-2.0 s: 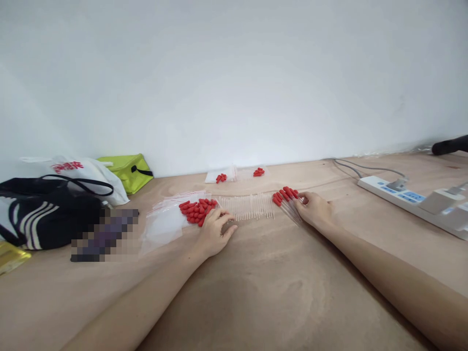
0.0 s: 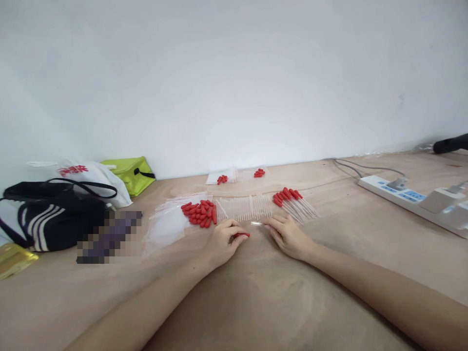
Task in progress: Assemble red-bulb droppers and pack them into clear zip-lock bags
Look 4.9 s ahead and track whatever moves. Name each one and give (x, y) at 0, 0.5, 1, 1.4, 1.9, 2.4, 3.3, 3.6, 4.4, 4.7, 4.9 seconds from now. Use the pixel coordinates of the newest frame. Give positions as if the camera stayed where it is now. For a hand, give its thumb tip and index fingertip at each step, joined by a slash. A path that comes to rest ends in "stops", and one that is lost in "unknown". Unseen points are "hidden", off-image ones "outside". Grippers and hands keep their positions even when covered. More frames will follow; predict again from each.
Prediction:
red rubber bulb: (244, 235) (240, 228) (242, 233) (242, 240) (244, 230) (281, 196) hidden hidden hidden hidden hidden
clear glass dropper tube: (259, 224) (255, 228) (255, 232) (255, 239) (258, 231) (291, 206) hidden hidden hidden hidden hidden
red rubber bulb: hidden hidden hidden hidden hidden hidden hidden (207, 206) (242, 228) stops
left hand: (246, 237)/(249, 237) (243, 230)/(246, 231) (245, 234)/(249, 238) (249, 242)/(249, 243) (242, 231)/(245, 220) (240, 234)/(242, 229) (214, 208)/(208, 211) (210, 205)/(208, 209) (244, 232)/(248, 230) (243, 230)/(248, 232) (244, 231)/(249, 234)
right hand: (270, 227)/(260, 226) (264, 231)/(257, 232) (265, 234)/(259, 237) (260, 238)/(258, 246) (262, 233)/(261, 235) (288, 202)/(289, 205) (274, 203)/(274, 204) (273, 202)/(272, 205) (268, 231)/(260, 231) (266, 232)/(259, 234) (265, 231)/(258, 235)

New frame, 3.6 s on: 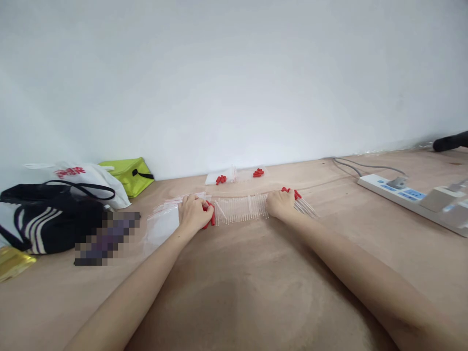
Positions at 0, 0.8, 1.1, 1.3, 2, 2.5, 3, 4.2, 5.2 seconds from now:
red rubber bulb: (205, 207) (241, 229) (241, 229) (242, 231) (244, 238) (270, 190) (284, 192) hidden hidden
clear glass dropper tube: hidden (255, 227) (253, 229) (254, 231) (255, 237) (280, 197) hidden hidden hidden
red rubber bulb: hidden hidden hidden hidden hidden hidden hidden (208, 204) (238, 230)
clear glass dropper tube: hidden hidden hidden hidden hidden hidden hidden (269, 196) (252, 230)
left hand: (209, 205)/(207, 209) (243, 232)/(247, 230) (242, 231)/(247, 232) (243, 232)/(248, 234) (249, 240)/(250, 243) (237, 231)/(239, 221) (238, 230)/(239, 230) (211, 203)/(206, 208) (241, 233)/(242, 234)
right hand: (272, 202)/(272, 205) (267, 231)/(259, 231) (265, 232)/(258, 234) (264, 231)/(257, 235) (259, 237)/(258, 244) (281, 202)/(279, 203) (283, 198)/(288, 201) (275, 204)/(274, 204) (262, 231)/(255, 232)

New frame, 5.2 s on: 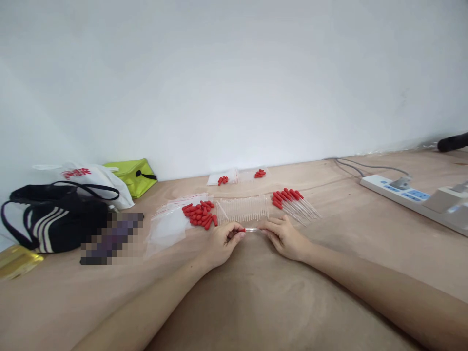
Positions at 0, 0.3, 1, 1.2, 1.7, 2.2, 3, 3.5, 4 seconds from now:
red rubber bulb: (240, 230) (244, 237) (240, 239) (241, 238) (288, 186) (289, 191) hidden hidden hidden
clear glass dropper tube: (254, 230) (255, 236) (253, 237) (254, 236) (298, 197) hidden hidden hidden hidden
red rubber bulb: hidden hidden hidden hidden hidden hidden (217, 217) (237, 226) (239, 227)
clear glass dropper tube: hidden hidden hidden hidden hidden hidden (265, 203) (264, 222) (253, 225)
left hand: (243, 233)/(244, 234) (244, 238)/(247, 242) (247, 241)/(247, 243) (248, 239)/(248, 241) (226, 222)/(223, 214) (224, 221)/(214, 218) (215, 212)/(215, 213) (241, 231)/(237, 227) (243, 231)/(244, 224)
right hand: (265, 232)/(257, 233) (268, 231)/(255, 233) (260, 237)/(256, 243) (258, 236)/(254, 241) (296, 195)/(293, 198) (289, 199)/(290, 202) (267, 204)/(270, 207) (270, 225)/(268, 227) (262, 230)/(260, 233)

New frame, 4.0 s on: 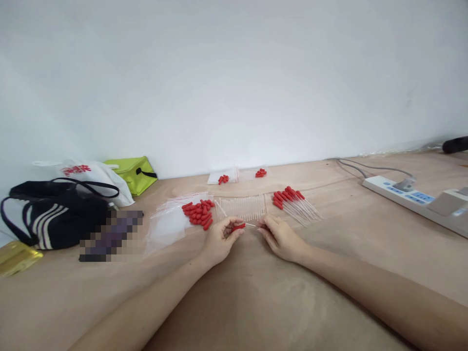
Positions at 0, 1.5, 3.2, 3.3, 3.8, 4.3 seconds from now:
red rubber bulb: (238, 226) (254, 207) hidden hidden hidden hidden
clear glass dropper tube: (253, 225) (268, 210) hidden hidden hidden hidden
clear glass dropper tube: hidden hidden hidden (263, 196) (262, 221) (255, 228)
left hand: (242, 230)/(244, 224) (237, 230)/(238, 218) (211, 221)/(206, 222) (209, 221)/(205, 222) (239, 234)/(241, 232) (242, 232)/(246, 232)
right hand: (262, 230)/(260, 233) (270, 210)/(269, 213) (268, 204)/(264, 200) (270, 204)/(267, 201) (272, 227)/(268, 229) (265, 232)/(262, 235)

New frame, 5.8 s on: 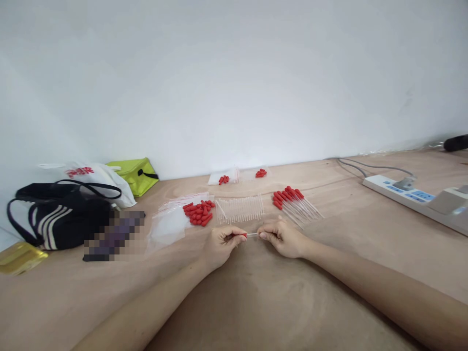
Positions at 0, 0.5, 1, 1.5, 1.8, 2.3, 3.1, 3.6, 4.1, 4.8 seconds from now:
red rubber bulb: (243, 236) (242, 237) (242, 236) (290, 190) (287, 190) hidden hidden hidden hidden hidden
clear glass dropper tube: (253, 234) (254, 236) (253, 235) (301, 198) hidden hidden hidden hidden hidden hidden
clear glass dropper tube: hidden hidden hidden hidden hidden hidden (264, 212) (256, 230) (256, 235) (255, 238)
left hand: (246, 236)/(247, 238) (248, 239)/(249, 239) (247, 238)/(250, 233) (241, 237)/(245, 232) (241, 237)/(244, 234) (209, 216)/(206, 215) (239, 235)/(240, 233) (245, 232)/(247, 233) (247, 236)/(250, 239) (250, 241)/(250, 243)
right hand: (261, 234)/(261, 244) (260, 236)/(259, 245) (258, 239)/(257, 243) (294, 195)/(296, 195) (286, 199)/(288, 201) (261, 202)/(264, 200) (273, 217)/(266, 217) (265, 233)/(260, 234) (265, 234)/(260, 240) (258, 238)/(258, 248)

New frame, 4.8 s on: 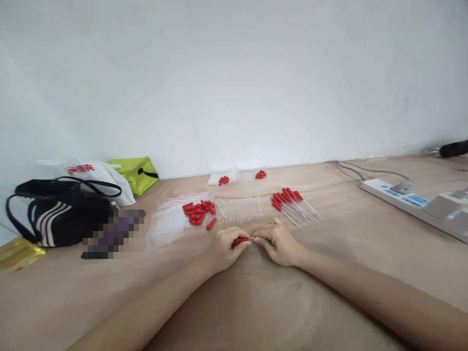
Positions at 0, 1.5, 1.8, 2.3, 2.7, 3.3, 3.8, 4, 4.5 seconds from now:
red rubber bulb: (241, 240) hidden (261, 198) stops
clear glass dropper tube: (254, 239) hidden hidden (267, 212) (267, 212) (267, 212) (267, 212) (267, 212) hidden
red rubber bulb: hidden hidden hidden (236, 228) (241, 232) (243, 239) (241, 240) (241, 239) (246, 220)
clear glass dropper tube: hidden hidden hidden (264, 221) (252, 231) (253, 238) (253, 238) (253, 238) (260, 225)
left hand: (249, 242)/(249, 243) (213, 220)/(211, 222) (209, 218)/(208, 222) (237, 231)/(240, 222) (243, 235)/(245, 235) (244, 239)/(247, 242) (247, 241)/(247, 244) (248, 241)/(248, 244) (238, 229)/(239, 220)
right hand: (257, 239)/(257, 248) (259, 205)/(262, 206) (260, 200)/(263, 203) (277, 226)/(266, 223) (263, 235)/(255, 235) (264, 237)/(257, 240) (260, 238)/(259, 245) (257, 237)/(258, 246) (261, 224)/(263, 228)

